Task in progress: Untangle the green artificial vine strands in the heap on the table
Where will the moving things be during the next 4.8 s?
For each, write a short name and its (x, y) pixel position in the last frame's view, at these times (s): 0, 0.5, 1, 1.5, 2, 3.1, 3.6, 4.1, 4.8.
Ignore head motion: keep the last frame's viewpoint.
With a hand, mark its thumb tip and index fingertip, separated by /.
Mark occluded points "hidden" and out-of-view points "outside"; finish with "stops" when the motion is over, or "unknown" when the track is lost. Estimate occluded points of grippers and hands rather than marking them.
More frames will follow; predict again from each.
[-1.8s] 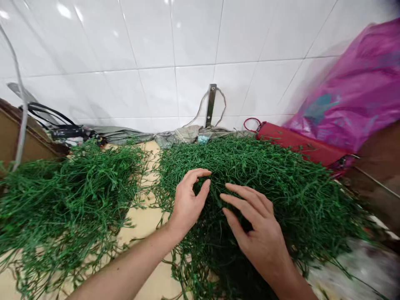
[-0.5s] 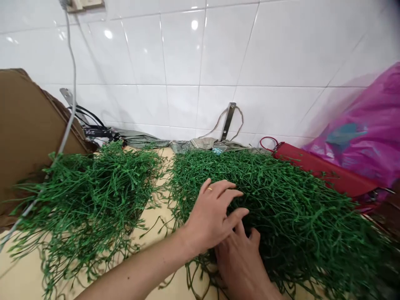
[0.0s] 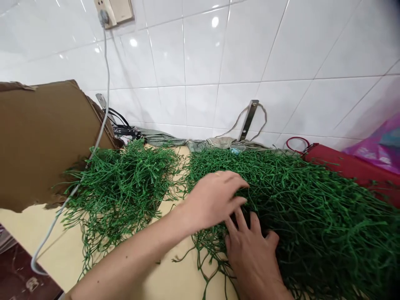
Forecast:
bunch of green artificial vine strands: hidden hidden hidden (357, 213) (289, 243) (267, 230) (252, 261) (256, 263) (255, 266)
left hand: (244, 199)/(249, 191) (168, 196)/(174, 195) (222, 177)/(220, 174) (362, 241)/(370, 208) (216, 225)/(215, 226) (258, 214)/(255, 227) (268, 227)/(269, 233) (279, 228)/(269, 228) (278, 235)/(274, 236)
right hand: (229, 227)/(219, 209) (232, 231)/(220, 207) (234, 245)/(223, 215) (300, 218)/(286, 220) outside/(393, 238) (336, 244)/(319, 234) (284, 232)/(278, 225) (291, 239)/(291, 243) (290, 238)/(281, 235)

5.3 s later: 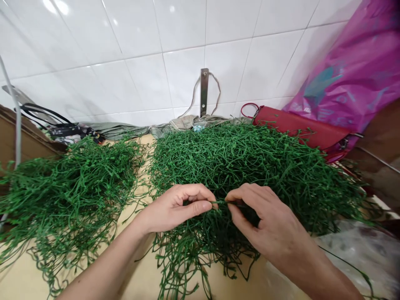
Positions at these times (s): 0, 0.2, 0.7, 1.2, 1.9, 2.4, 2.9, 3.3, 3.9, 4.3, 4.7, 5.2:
bunch of green artificial vine strands: (197, 233) (197, 233) (196, 231) (199, 221) (200, 218) (202, 221) (207, 213) (204, 219) (208, 219) (202, 222) (204, 227) (205, 220)
left hand: (215, 204)/(216, 210) (213, 202)/(213, 202) (217, 197)/(215, 203) (213, 189)/(213, 192) (209, 182)/(209, 189) (216, 193)/(215, 195) (210, 187)/(210, 190) (212, 190)/(215, 193) (215, 193)/(210, 202) (214, 191)/(212, 196) (219, 199)/(214, 207) (212, 190)/(216, 189)
right hand: (234, 201)/(228, 207) (235, 198)/(229, 202) (230, 200)/(233, 195) (240, 191)/(232, 183) (239, 190)/(234, 176) (231, 192)/(225, 192) (262, 178)/(255, 172) (231, 192)/(220, 189) (264, 173)/(257, 170) (228, 199)/(222, 179) (234, 191)/(224, 189) (245, 185)/(234, 169)

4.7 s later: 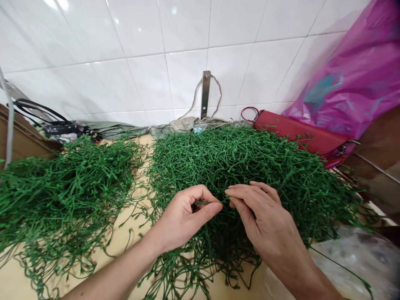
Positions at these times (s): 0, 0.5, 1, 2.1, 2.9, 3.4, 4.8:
bunch of green artificial vine strands: (206, 233) (207, 227) (204, 232) (219, 231) (214, 233) (219, 230) (204, 233)
left hand: (222, 205)/(217, 213) (214, 195)/(218, 194) (219, 201)/(218, 199) (227, 208)/(225, 226) (222, 205)/(216, 220) (225, 203)/(230, 213) (220, 198)/(221, 200)
right hand: (237, 196)/(226, 194) (249, 190)/(238, 173) (226, 203)/(220, 202) (268, 178)/(261, 176) (229, 201)/(222, 205) (274, 177)/(265, 165) (221, 204)/(217, 205)

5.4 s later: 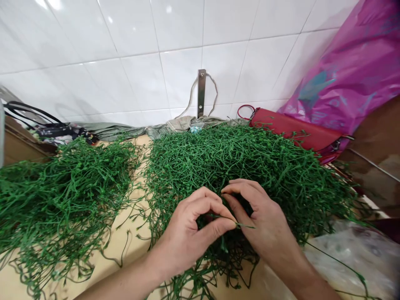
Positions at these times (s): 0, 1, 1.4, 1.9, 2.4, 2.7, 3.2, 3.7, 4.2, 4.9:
bunch of green artificial vine strands: (211, 243) (198, 233) (196, 225) (198, 232) (200, 229) (199, 224) (201, 229) (203, 235) stops
left hand: (230, 215)/(230, 219) (208, 183)/(206, 190) (201, 177)/(200, 181) (209, 184)/(221, 191) (218, 197)/(213, 200) (209, 188)/(204, 195) (216, 196)/(212, 201) (220, 198)/(216, 204) (220, 197)/(215, 201) (221, 195)/(211, 202)
right hand: (227, 195)/(222, 196) (216, 211)/(213, 231) (247, 198)/(235, 197) (216, 203)/(208, 208) (231, 193)/(227, 203) (237, 193)/(232, 184) (227, 199)/(222, 201) (226, 196)/(216, 197) (245, 178)/(238, 175) (221, 197)/(217, 200)

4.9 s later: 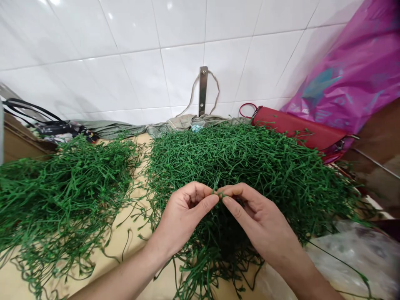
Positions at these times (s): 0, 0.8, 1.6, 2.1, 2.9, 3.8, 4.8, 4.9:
bunch of green artificial vine strands: (205, 232) (207, 236) (204, 232) (202, 233) (203, 234) (205, 225) (205, 234) (212, 241)
left hand: (223, 195)/(213, 201) (226, 198)/(216, 208) (217, 191)/(210, 196) (209, 184)/(206, 193) (224, 201)/(214, 199) (214, 185)/(212, 199) (229, 205)/(217, 221) (238, 219)/(225, 234)
right hand: (223, 197)/(219, 200) (229, 196)/(224, 205) (222, 202)/(216, 188) (217, 205)/(211, 215) (229, 193)/(226, 200) (237, 185)/(229, 185) (227, 190)/(221, 200) (228, 187)/(222, 197)

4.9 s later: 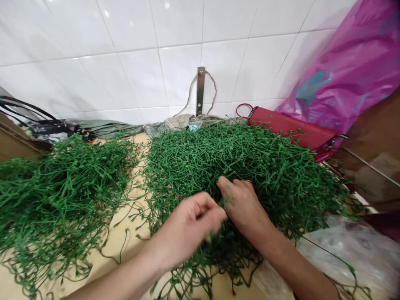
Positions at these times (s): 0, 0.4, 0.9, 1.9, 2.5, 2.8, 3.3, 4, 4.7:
bunch of green artificial vine strands: (209, 238) (198, 228) (202, 228) (192, 231) (195, 228) (193, 225) (183, 216) (189, 222) (198, 209)
left hand: (234, 214)/(222, 230) (207, 185)/(209, 186) (222, 198)/(213, 190) (208, 191)/(202, 201) (198, 191)/(197, 200) (205, 187)/(200, 198) (190, 171)/(180, 181) (196, 180)/(204, 176) (200, 197)/(208, 199)
right hand: (225, 185)/(219, 195) (225, 187)/(219, 178) (219, 197)/(215, 202) (215, 195)/(214, 203) (227, 186)/(223, 191) (213, 195)/(207, 188) (199, 223)/(198, 244) (201, 212)/(197, 211) (219, 194)/(211, 195)

